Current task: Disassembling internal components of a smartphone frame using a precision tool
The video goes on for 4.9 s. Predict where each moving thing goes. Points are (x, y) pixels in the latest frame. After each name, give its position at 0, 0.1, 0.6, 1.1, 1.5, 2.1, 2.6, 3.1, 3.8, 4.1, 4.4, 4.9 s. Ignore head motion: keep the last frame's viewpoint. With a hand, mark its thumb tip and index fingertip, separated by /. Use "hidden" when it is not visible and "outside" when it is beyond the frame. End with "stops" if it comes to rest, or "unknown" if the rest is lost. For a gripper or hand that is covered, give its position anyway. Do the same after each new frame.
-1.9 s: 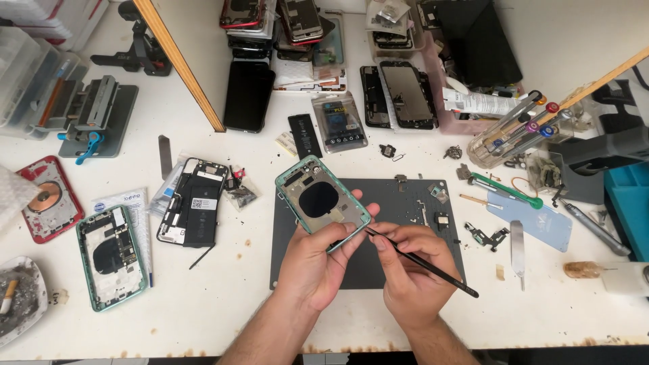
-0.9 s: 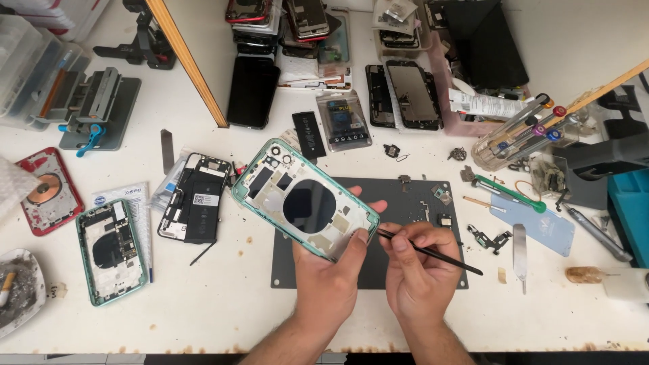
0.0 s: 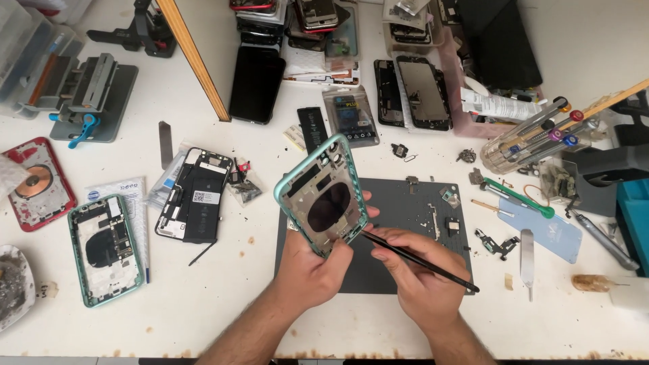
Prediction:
mint green phone frame: (323, 197) (325, 198) (328, 200) (329, 204) (332, 204) (338, 205) (342, 206) (340, 205) (342, 203) (340, 201) (320, 188) (317, 186)
black tweezers: (420, 262) (420, 261) (419, 258) (420, 259) (420, 260) (415, 265) (415, 266) (418, 262) (425, 252) (429, 246) (407, 249) (413, 245)
left hand: (342, 236)/(368, 210) (343, 238)/(369, 212) (342, 235)/(370, 211) (343, 236)/(371, 214) (343, 239)/(370, 213) (342, 242)/(368, 205) (345, 239)/(370, 209) (343, 240)/(369, 208) (342, 242)/(370, 211) (342, 241)/(369, 211) (331, 230)/(350, 202) (330, 229)/(347, 193)
right hand: (376, 252)/(389, 244) (377, 251)/(387, 243) (377, 250)/(388, 243) (379, 250)/(390, 244) (377, 248)/(389, 245) (372, 251)/(385, 244) (370, 252)/(384, 244) (377, 248)/(388, 241) (390, 237)/(390, 235) (397, 231)/(394, 229) (375, 245)/(374, 248) (381, 241)/(382, 241)

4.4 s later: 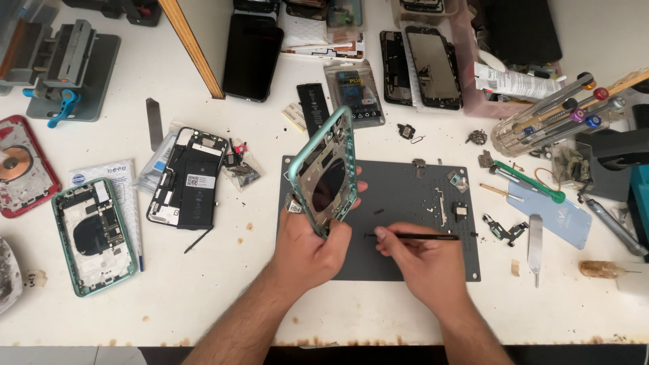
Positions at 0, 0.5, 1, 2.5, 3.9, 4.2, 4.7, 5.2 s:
mint green phone frame: (323, 172) (320, 170) (348, 189) (372, 204) (355, 185) (346, 179) stops
black tweezers: (414, 236) (420, 232) (417, 239) (420, 235) (430, 231) (412, 249) stops
left hand: (336, 218)/(357, 188) (335, 217)/(354, 178) (327, 232)/(372, 200) (336, 240)/(375, 194) (325, 218)/(357, 179) (321, 205)/(364, 200) stops
right hand: (380, 232)/(379, 235) (387, 228)/(387, 228) (382, 232)/(380, 222) (380, 234)/(379, 230) (398, 230)/(393, 223) (385, 253)/(383, 239) stops

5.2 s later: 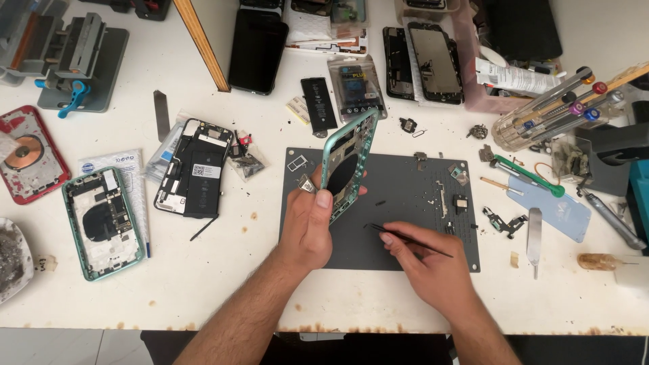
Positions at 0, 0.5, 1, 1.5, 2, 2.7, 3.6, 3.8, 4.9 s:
mint green phone frame: (347, 165) (348, 165) (349, 166) (351, 167) (367, 171) (376, 174) (379, 176) (381, 174) (383, 180)
black tweezers: (411, 240) (408, 232) (404, 230) (409, 223) (458, 208) (436, 215) (439, 217) (441, 216) (448, 224)
left hand: (325, 192)/(363, 190) (321, 189)/(358, 168) (321, 188)/(361, 171) (324, 186)/(359, 172) (332, 179)/(388, 182) (368, 227)/(388, 210) (382, 228)/(396, 221) (383, 228)/(396, 219) (384, 234)/(401, 227)
right hand: (387, 240)/(386, 228) (391, 237)/(380, 225) (388, 235)/(374, 222) (390, 230)/(380, 218) (427, 220)/(409, 211) (409, 236)/(388, 228) (412, 237)/(394, 229) (415, 237)/(394, 227) (421, 244)/(398, 233)

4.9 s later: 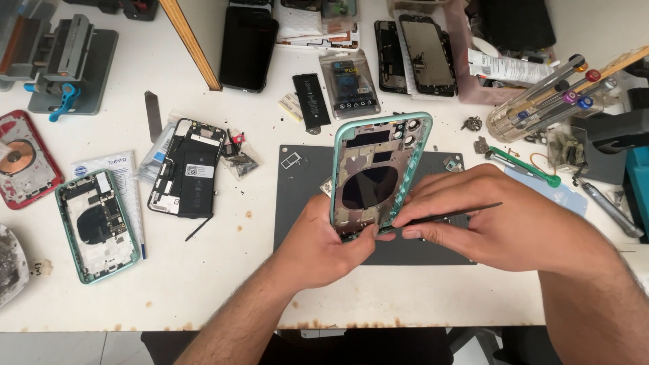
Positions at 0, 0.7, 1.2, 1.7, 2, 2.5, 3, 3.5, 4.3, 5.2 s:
mint green phone frame: (375, 174) (375, 174) (367, 167) (349, 158) (347, 157) (346, 158) (349, 163) (357, 173) stops
black tweezers: (440, 216) (441, 218) (452, 218) (414, 220) (415, 226) (413, 229) (416, 229) (417, 214) (418, 209) (418, 205)
left hand: (377, 229)/(394, 221) (379, 231)/(388, 219) (375, 225)/(388, 202) (357, 206)/(372, 182) (355, 207)/(370, 184) (355, 204)/(370, 181) (355, 204)/(368, 184) (358, 212)/(374, 196) (362, 213)/(377, 203) (365, 216)/(374, 201)
right hand: (413, 237)/(391, 227) (415, 239)/(392, 227) (415, 234)/(404, 219) (388, 222)/(383, 209) (383, 226)/(378, 213) (382, 228)/(377, 217) (384, 229)/(379, 218) (390, 224)/(380, 212) stops

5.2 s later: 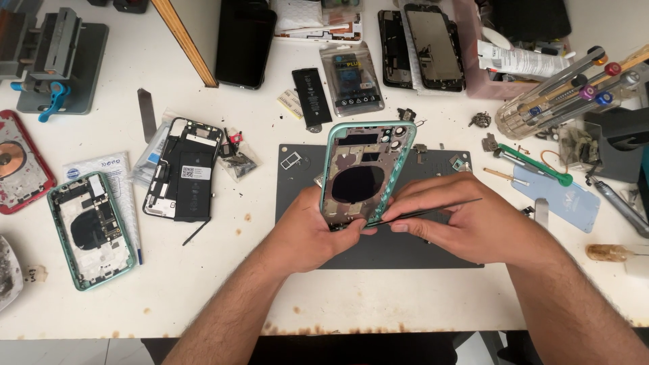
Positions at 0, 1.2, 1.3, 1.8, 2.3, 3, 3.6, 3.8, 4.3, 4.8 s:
mint green phone frame: (363, 175) (360, 170) (359, 170) (358, 169) (355, 165) (356, 167) (368, 184) (369, 186) (371, 189) (374, 191)
black tweezers: (424, 212) (428, 221) (428, 225) (433, 232) (432, 237) (428, 234) (426, 221) stops
left hand: (368, 221)/(377, 205) (368, 219)/(380, 192) (366, 218)/(381, 195) (366, 218)/(378, 192) (362, 215)/(375, 189) (360, 216)/(375, 188) (326, 198)/(308, 220) (323, 197)/(308, 221) (325, 199)/(311, 223) (328, 205)/(313, 228)
right hand: (397, 228)/(381, 220) (398, 235)/(385, 222) (396, 238)/(382, 223) (399, 242)/(387, 228) (396, 242)/(388, 231) (397, 242)/(384, 229) (396, 232)/(384, 217) (395, 232)/(383, 220) stops

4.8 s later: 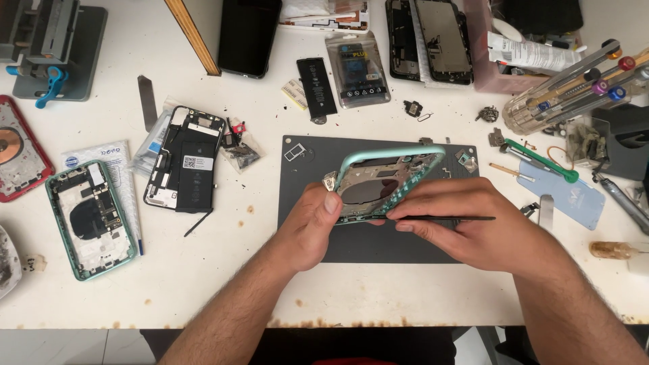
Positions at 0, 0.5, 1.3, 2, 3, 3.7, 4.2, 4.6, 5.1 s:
mint green phone frame: (380, 185) (373, 179) (364, 166) stops
black tweezers: (434, 217) (433, 217) (431, 231) (428, 233) (432, 224) stops
left hand: (334, 197)/(317, 221) (354, 199)/(382, 203) (334, 177)/(383, 185) (335, 179)/(351, 195) (338, 178)/(386, 195) (335, 176)/(384, 184) (333, 176)/(357, 195) (333, 174)/(384, 192) (334, 174)/(384, 196)

